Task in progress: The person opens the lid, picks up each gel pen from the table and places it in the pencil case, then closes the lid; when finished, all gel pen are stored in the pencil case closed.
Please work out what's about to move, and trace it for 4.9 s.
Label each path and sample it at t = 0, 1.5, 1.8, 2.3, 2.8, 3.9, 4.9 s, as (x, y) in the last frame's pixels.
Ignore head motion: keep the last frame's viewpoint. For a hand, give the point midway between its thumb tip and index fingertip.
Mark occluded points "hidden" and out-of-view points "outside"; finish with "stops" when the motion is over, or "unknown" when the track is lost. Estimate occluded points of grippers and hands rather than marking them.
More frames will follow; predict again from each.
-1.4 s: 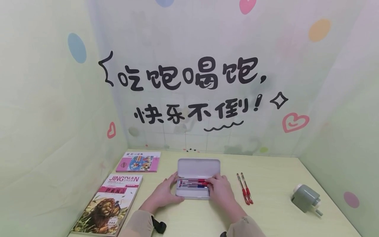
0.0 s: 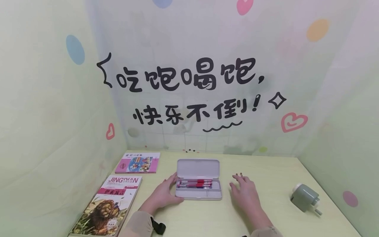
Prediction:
red gel pen: (242, 176) (247, 186) (243, 183) (216, 180) (193, 184) (194, 182) hidden
right hand: (234, 181) (255, 194) (252, 189) (227, 185) (204, 184) (204, 181) (247, 187)

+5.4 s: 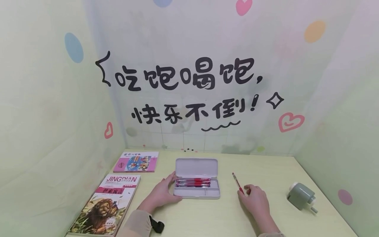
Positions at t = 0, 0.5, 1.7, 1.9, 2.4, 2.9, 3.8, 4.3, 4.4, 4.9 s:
red gel pen: (240, 186) (237, 185) (194, 179) (194, 180) (194, 179) hidden hidden hidden hidden hidden
right hand: (243, 191) (242, 191) (202, 184) (201, 184) (200, 179) (207, 160) (211, 159) (211, 162) (211, 163) (212, 174)

